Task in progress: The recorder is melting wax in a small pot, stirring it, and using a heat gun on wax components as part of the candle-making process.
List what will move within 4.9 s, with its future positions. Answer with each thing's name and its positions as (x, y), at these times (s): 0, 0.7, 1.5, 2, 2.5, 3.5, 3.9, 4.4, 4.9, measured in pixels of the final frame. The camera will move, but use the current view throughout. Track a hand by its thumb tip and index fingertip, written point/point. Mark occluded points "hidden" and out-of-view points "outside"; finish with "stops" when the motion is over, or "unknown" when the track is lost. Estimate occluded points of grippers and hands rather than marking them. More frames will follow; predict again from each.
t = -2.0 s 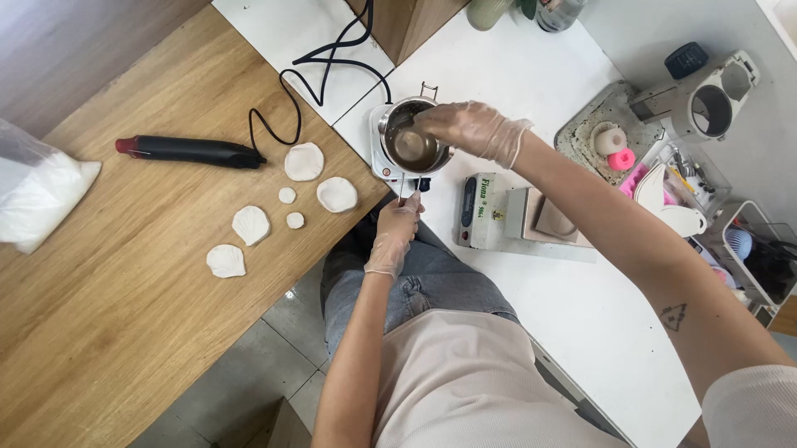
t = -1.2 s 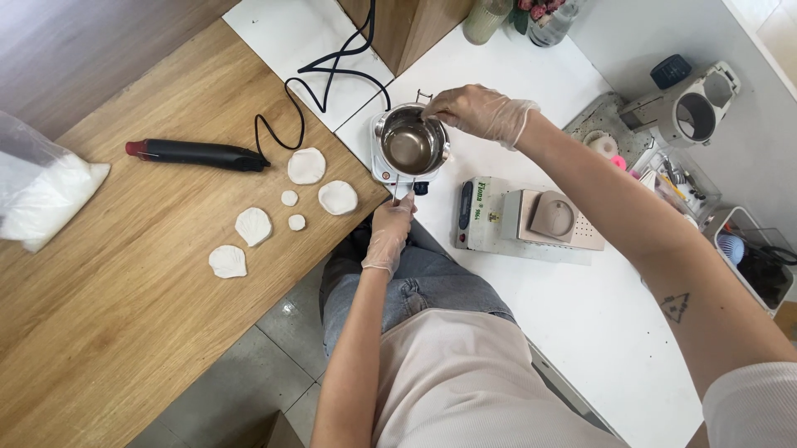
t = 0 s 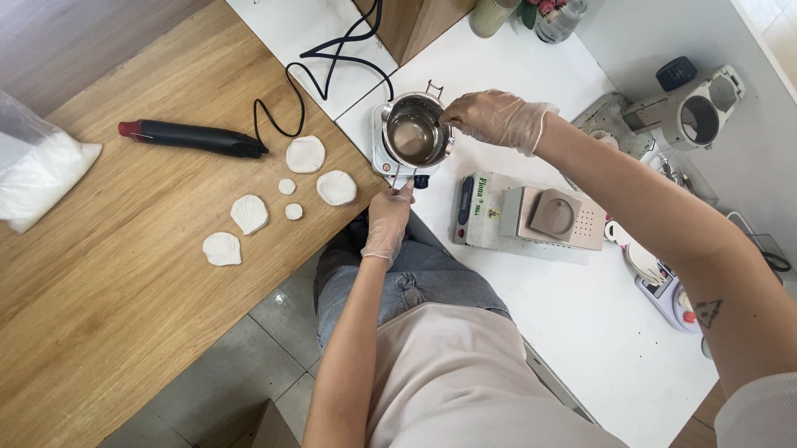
gold stirring spoon: (442, 128) (437, 123) (439, 123) (440, 129) (432, 128) (441, 112) (430, 130) (435, 129) (438, 119)
left hand: (411, 183)/(411, 204) (413, 185)/(413, 206) (416, 185)/(416, 206) (415, 185)/(416, 206) (414, 180)/(416, 201) (419, 177)/(423, 196) (420, 180)/(425, 193) (418, 182)/(423, 197) (417, 176)/(417, 199)
right hand: (448, 127)/(443, 121) (448, 117)/(439, 112) (449, 125)/(439, 117) (443, 124)/(444, 122) (437, 123)/(440, 121) (454, 110)/(445, 106) (436, 127)/(434, 132) (442, 128)/(441, 133) (441, 117)/(442, 124)

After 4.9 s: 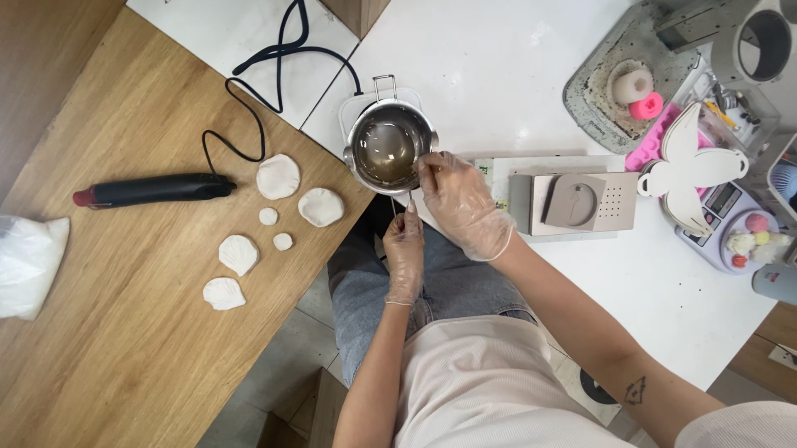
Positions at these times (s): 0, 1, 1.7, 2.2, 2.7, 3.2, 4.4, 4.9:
gold stirring spoon: (418, 164) (421, 177) (411, 181) (404, 187) (420, 179) (415, 183) (403, 183) (427, 178)
left hand: (412, 206)/(416, 230) (414, 207)/(418, 232) (412, 211)/(421, 223) (410, 215)/(420, 222) (414, 209)/(419, 231) (420, 215)/(425, 225) (425, 219)/(427, 220) (428, 221)/(427, 220)
right hand: (421, 166)/(425, 165) (429, 169)/(427, 173) (414, 184)/(418, 178) (410, 191)/(411, 175) (424, 181)/(428, 175) (417, 188)/(419, 181) (403, 178)/(400, 183) (419, 169)/(411, 185)

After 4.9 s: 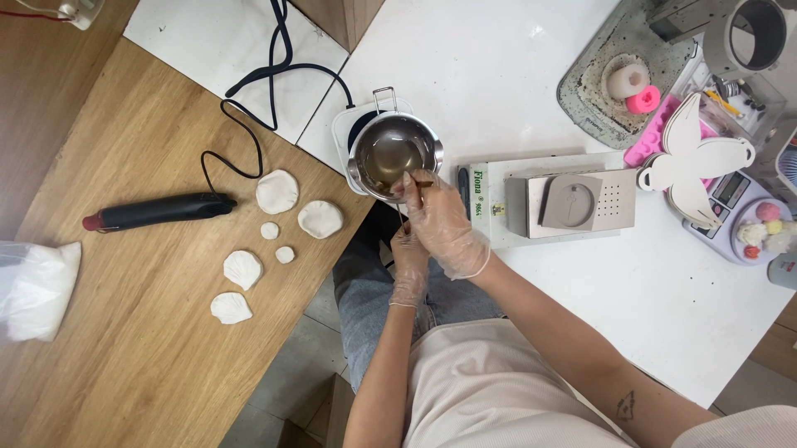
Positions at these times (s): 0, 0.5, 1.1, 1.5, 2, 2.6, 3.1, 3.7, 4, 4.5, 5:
small steel melting pot: (395, 156) (396, 152) (393, 149) (396, 148) (395, 149) (395, 144) (394, 144) (382, 155) (388, 165) (388, 171) (386, 174)
gold stirring spoon: (415, 184) (422, 184) (404, 188) (400, 186) (387, 190) (383, 184) (404, 165) (412, 159) (413, 156) (424, 159) (405, 177)
left hand: (428, 224)/(426, 223) (422, 217)/(427, 223) (416, 215)/(426, 216) (418, 216)/(426, 216) (425, 219)/(419, 207) (424, 218)/(422, 210) (414, 201)/(420, 226) (393, 218)/(404, 229) (395, 227)/(401, 235) (395, 230)/(402, 240) (394, 227)/(399, 246)
right hand: (405, 177)/(401, 192) (415, 175)/(411, 190) (401, 187)/(399, 196) (398, 186)/(400, 193) (387, 193)/(386, 187) (370, 184)/(369, 175) (395, 163)/(389, 154) (428, 148)/(424, 144) (435, 132)/(427, 138) (436, 136)/(430, 145) (414, 156)/(408, 163)

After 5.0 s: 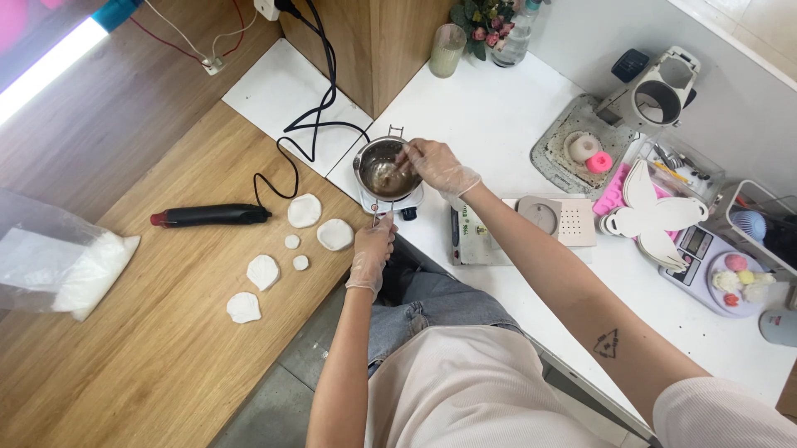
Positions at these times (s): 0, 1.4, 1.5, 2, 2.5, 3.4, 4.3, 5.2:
gold stirring spoon: (401, 165) (396, 158) (395, 161) (391, 150) (393, 147) (410, 158) (402, 158) (422, 171)
left hand: (391, 213)/(394, 233) (391, 208)/(395, 227) (392, 209)/(393, 229) (374, 206)/(372, 223) (378, 205)/(379, 227) (400, 212)/(403, 230) (426, 217)/(412, 195) (422, 224)/(395, 214)
right hand: (408, 147)/(404, 157) (403, 140)/(399, 148) (399, 145)/(396, 154) (396, 144)/(395, 139) (396, 138)/(396, 138) (420, 129)/(417, 143) (421, 160)/(411, 151) (550, 260)/(570, 194)

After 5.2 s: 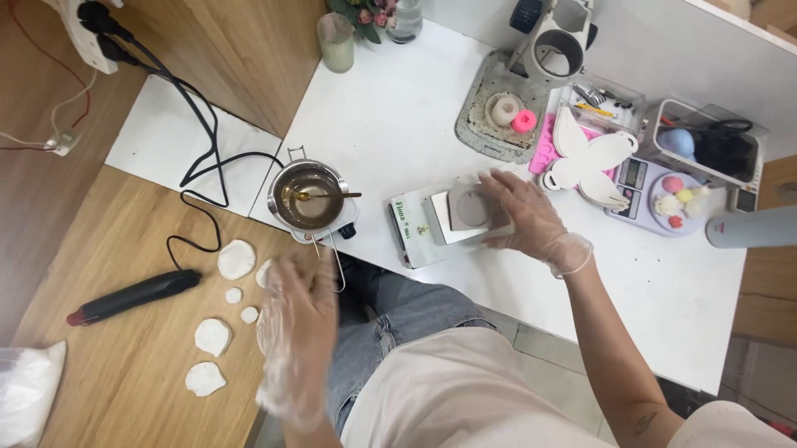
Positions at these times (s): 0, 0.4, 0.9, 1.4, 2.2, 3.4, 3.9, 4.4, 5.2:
small steel melting pot: (306, 197) (306, 197) (328, 185) (397, 184) (424, 188) (439, 189) stops
gold stirring spoon: (327, 195) (327, 195) (349, 185) (434, 170) (485, 174) (496, 181) stops
left hand: (334, 264)/(305, 258) (318, 238)/(338, 243) (351, 236)/(359, 258) (408, 246)/(410, 271) (437, 240)/(430, 265) (449, 239)/(436, 261) stops
right hand: (484, 245)/(483, 173) (485, 236)/(463, 181) (393, 209)/(406, 200) (474, 179)/(470, 181) (536, 169)/(515, 169) (540, 171)/(517, 175) stops

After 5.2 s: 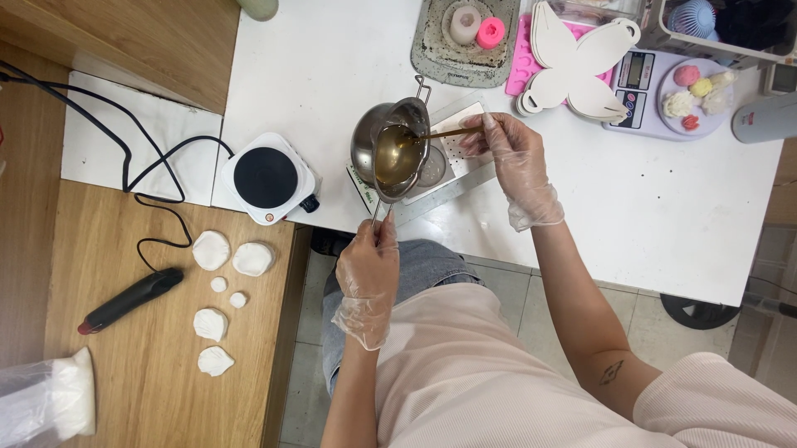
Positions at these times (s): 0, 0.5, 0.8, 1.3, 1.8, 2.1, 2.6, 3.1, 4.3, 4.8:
small steel melting pot: (391, 149) (390, 150) (390, 150) (388, 149) (382, 146) (379, 148) (349, 143) (246, 185) stops
gold stirring spoon: (442, 134) (442, 136) (442, 135) (441, 136) (434, 133) (429, 135) (375, 129) (260, 198) (281, 180) (281, 180)
left hand: (391, 218)/(384, 239) (390, 218)/(383, 239) (391, 218)/(383, 238) (390, 218)/(382, 238) (388, 216)/(382, 239) (385, 214)/(385, 239) (359, 207)/(364, 235) (275, 229)/(289, 248) (266, 246)/(277, 242) (274, 260)/(286, 257)
right hand: (486, 119)/(466, 124) (486, 118)/(465, 125) (486, 118)/(465, 125) (487, 120)/(465, 125) (478, 119)/(457, 122) (477, 118)/(455, 122) (420, 120)/(401, 119) (292, 214)/(282, 203) (326, 196)/(306, 211) (320, 198)/(314, 202)

